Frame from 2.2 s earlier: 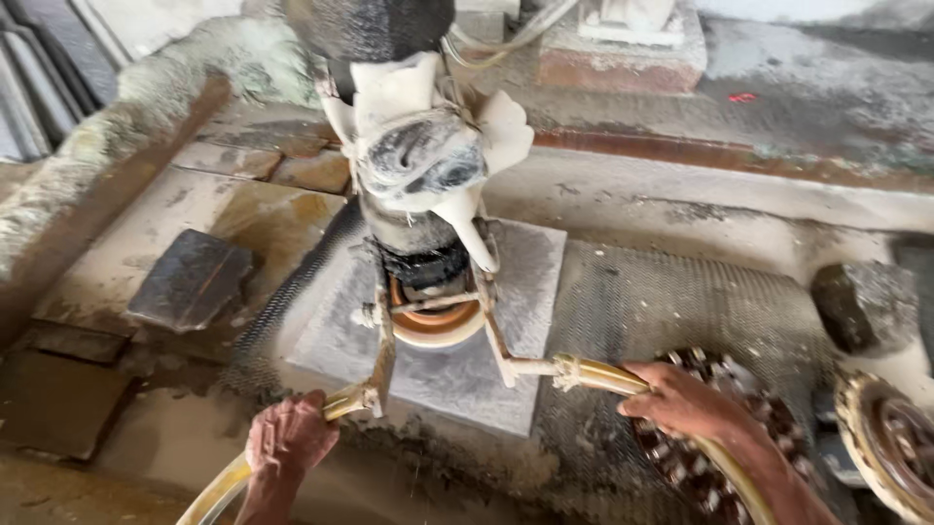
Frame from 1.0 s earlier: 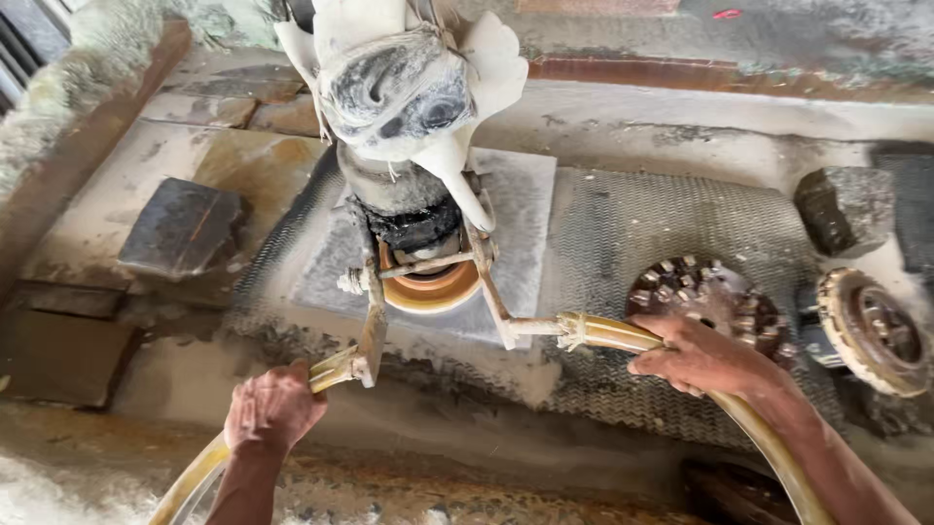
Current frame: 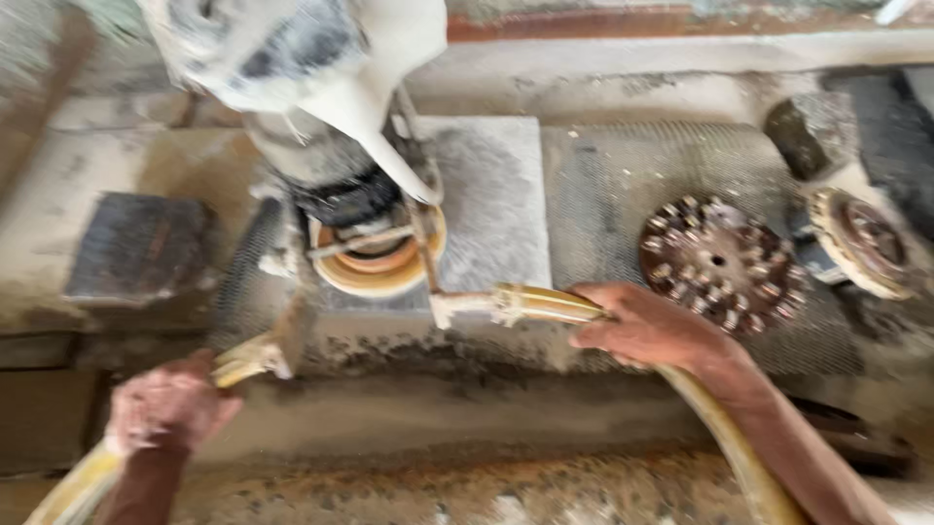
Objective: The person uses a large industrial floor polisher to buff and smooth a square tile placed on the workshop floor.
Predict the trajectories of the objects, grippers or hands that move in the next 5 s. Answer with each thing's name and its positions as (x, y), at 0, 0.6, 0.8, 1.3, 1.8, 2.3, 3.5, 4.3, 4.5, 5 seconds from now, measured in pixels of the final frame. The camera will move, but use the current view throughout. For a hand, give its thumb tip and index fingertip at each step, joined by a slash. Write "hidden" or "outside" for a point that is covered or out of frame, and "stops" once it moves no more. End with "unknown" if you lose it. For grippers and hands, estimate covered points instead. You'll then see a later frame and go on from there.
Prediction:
industrial floor polisher with yellow loop handle: (339, 178) (370, 192) (414, 198) (439, 195) (414, 193) (413, 195) (536, 194) (547, 189) (547, 200) (567, 196)
left hand: (236, 408)/(194, 399) (263, 403)/(241, 435) (307, 417)/(278, 443) (343, 413)/(322, 404) (296, 411)/(273, 413) (300, 405)/(285, 413) (473, 443)/(440, 416) (472, 413)/(453, 407) (488, 417)/(464, 411) (513, 427)/(488, 428)
right hand: (574, 345)/(562, 314) (617, 344)/(604, 316) (664, 351)/(638, 319) (692, 334)/(667, 312) (666, 346)/(642, 323) (666, 343)/(645, 324) (814, 298)/(773, 268) (818, 287)/(774, 259) (822, 287)/(779, 265) (855, 299)/(808, 278)

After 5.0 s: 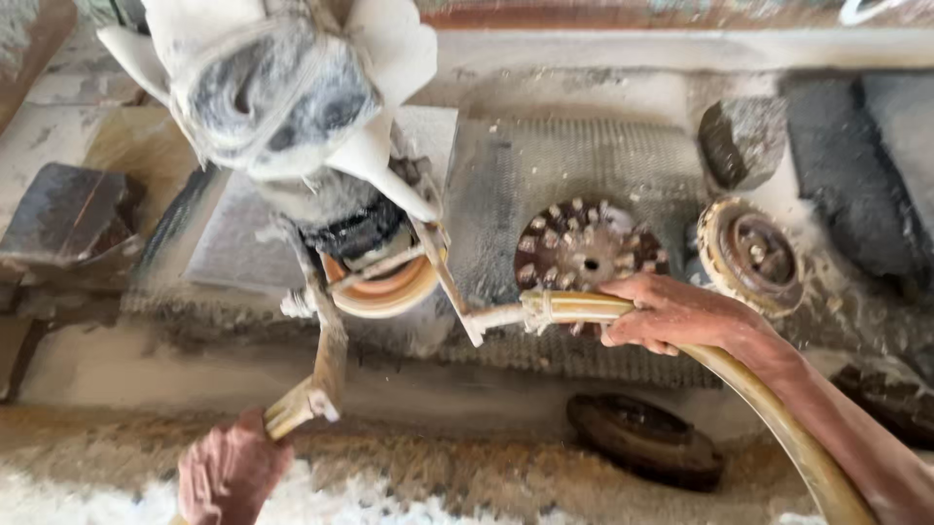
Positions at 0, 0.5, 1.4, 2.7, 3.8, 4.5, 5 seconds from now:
industrial floor polisher with yellow loop handle: (343, 211) (341, 221) (290, 214) (287, 170) (335, 140) (329, 158) (314, 181)
left hand: (280, 430)/(261, 428) (284, 430)/(263, 452) (205, 429)/(193, 431) (220, 386)/(206, 381) (312, 344)/(297, 342) (289, 375)/(267, 358) (255, 412)/(240, 406)
right hand: (611, 346)/(597, 316) (603, 338)/(596, 305) (531, 348)/(524, 311) (533, 286)/(539, 254) (590, 220)/(591, 193) (580, 261)/(567, 234) (578, 299)/(574, 270)

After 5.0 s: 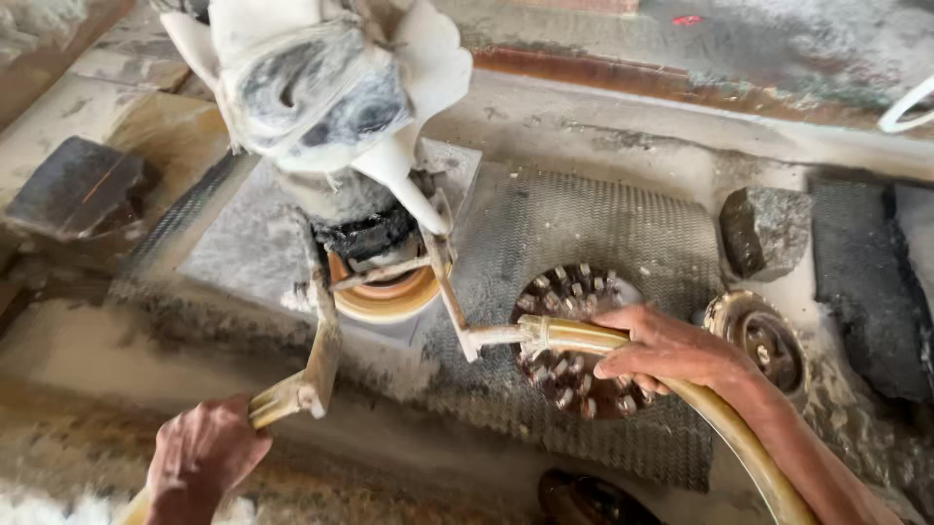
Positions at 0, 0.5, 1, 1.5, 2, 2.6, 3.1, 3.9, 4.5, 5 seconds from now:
industrial floor polisher with yellow loop handle: (355, 213) (344, 195) (341, 190) (380, 176) (418, 152) (381, 103) (383, 74) (412, 62) (410, 73) (406, 85)
left hand: (254, 431)/(240, 422) (225, 392)/(216, 389) (226, 383)/(220, 374) (317, 365)/(300, 366) (372, 324)/(365, 337) (319, 269)/(309, 274) (334, 239)/(324, 238) (369, 227)/(365, 241) (369, 243)/(361, 251) (355, 261)/(349, 269)
right hand: (600, 379)/(599, 343) (554, 359)/(552, 325) (639, 383)/(621, 344) (794, 428)/(782, 401) (803, 378)/(794, 364) (753, 281)/(754, 273) (594, 177)/(600, 171) (636, 157)/(624, 149) (657, 142)/(638, 157) (633, 195)/(630, 179)

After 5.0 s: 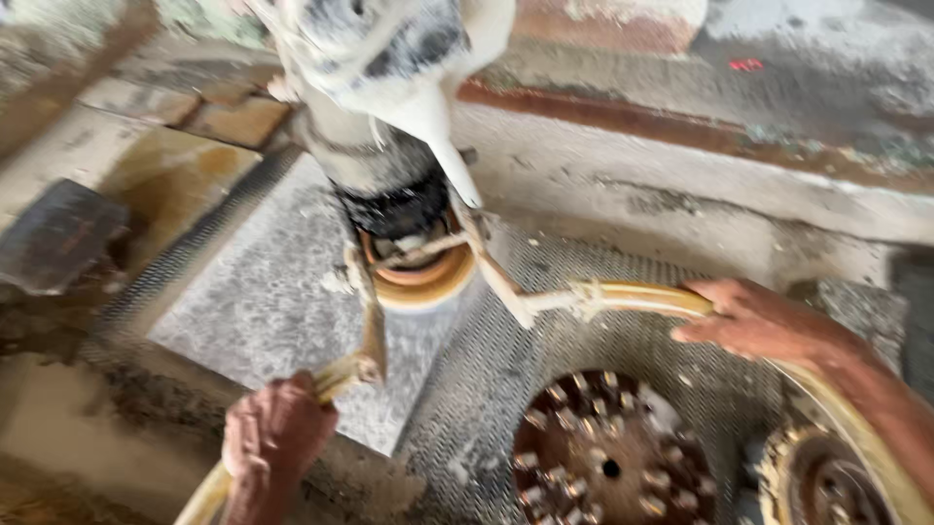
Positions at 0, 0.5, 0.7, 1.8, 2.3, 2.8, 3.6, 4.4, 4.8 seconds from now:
industrial floor polisher with yellow loop handle: (388, 184) (392, 210) (385, 206) (422, 181) (439, 122) (387, 105) (334, 95) (387, 102) (401, 114)
left hand: (310, 404)/(302, 410) (315, 429)/(301, 437) (320, 442)/(301, 447) (387, 383)/(380, 385) (412, 296)/(412, 300) (341, 271)/(339, 277) (262, 255)/(256, 265) (327, 284)/(323, 290) (347, 306)/(335, 306)
right hand: (677, 339)/(673, 304) (697, 376)/(681, 333) (704, 389)/(691, 348) (764, 301)/(757, 286) (774, 218)/(763, 209) (687, 213)/(709, 212) (592, 250)/(608, 245) (667, 248)/(672, 239) (692, 265)/(702, 255)

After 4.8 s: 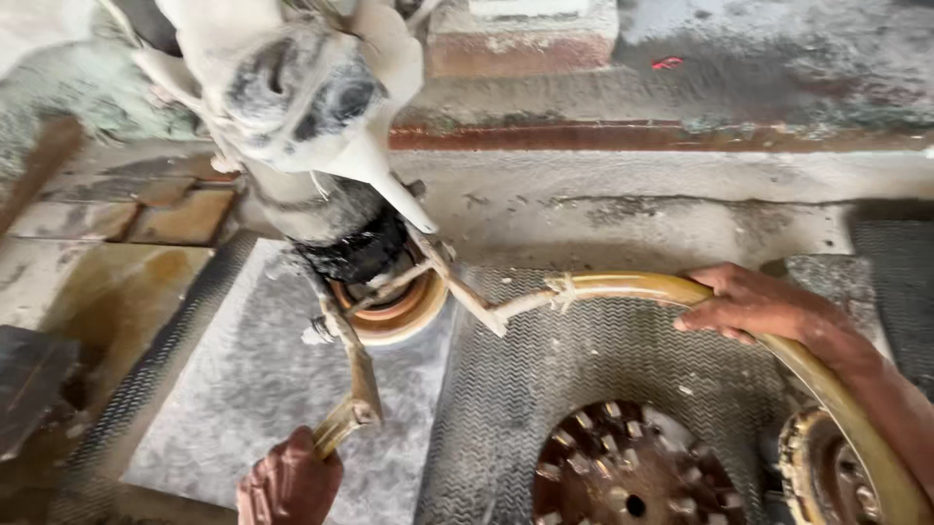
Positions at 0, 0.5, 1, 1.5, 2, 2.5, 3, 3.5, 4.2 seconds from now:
industrial floor polisher with yellow loop handle: (341, 230) (345, 239) (354, 257) (383, 248) (380, 241) (384, 248) (363, 267) (339, 304) (337, 361)
left hand: (324, 447)/(311, 453) (322, 459)/(307, 471) (330, 491)/(318, 499) (392, 473)/(390, 482) (392, 456)/(389, 460) (395, 471)/(382, 472) (342, 513)/(335, 518) outside outside
right hand: (676, 325)/(680, 304) (685, 337)/(695, 314) (702, 349)/(700, 325) (750, 320)/(738, 297) (732, 291)/(738, 276) (730, 306)/(720, 287) (726, 361)/(719, 332) (722, 415)/(721, 386) (766, 486)/(769, 447)

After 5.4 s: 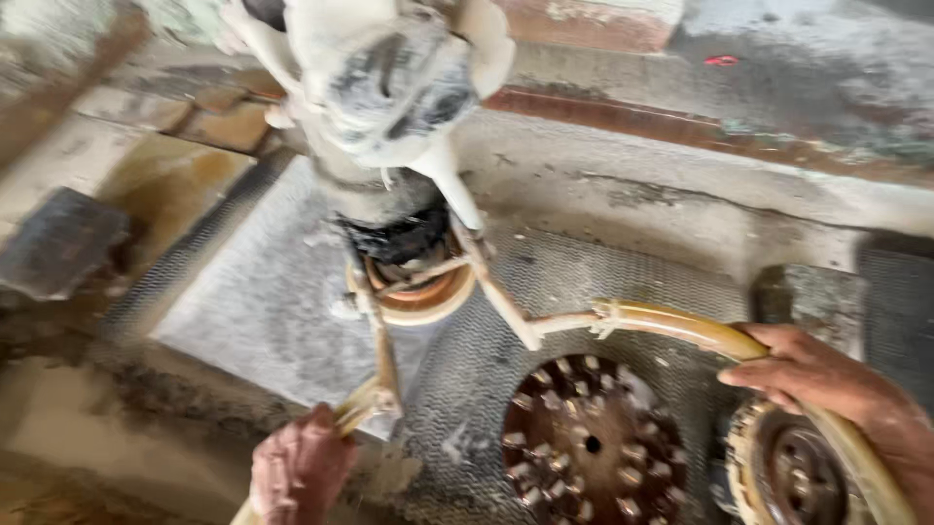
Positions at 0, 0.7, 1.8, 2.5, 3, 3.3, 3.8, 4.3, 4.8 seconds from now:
industrial floor polisher with yellow loop handle: (390, 216) (365, 221) (427, 132) (423, 139) (368, 132) (323, 117) (294, 107) (336, 122) (414, 150)
left hand: (340, 426)/(328, 431) (295, 418)/(278, 432) (404, 306)/(397, 314) (405, 307)/(391, 308) (314, 294)/(303, 302) (262, 281)/(251, 286) (221, 264)/(209, 265) (290, 284)/(283, 291) (397, 334)/(380, 342)
right hand: (728, 368)/(748, 350) (679, 395)/(686, 368) (720, 235)/(724, 221) (722, 233)/(742, 212) (636, 256)/(642, 248) (572, 252)/(595, 235) (531, 265)/(547, 264) (603, 245)/(629, 225) (721, 262)/(725, 250)

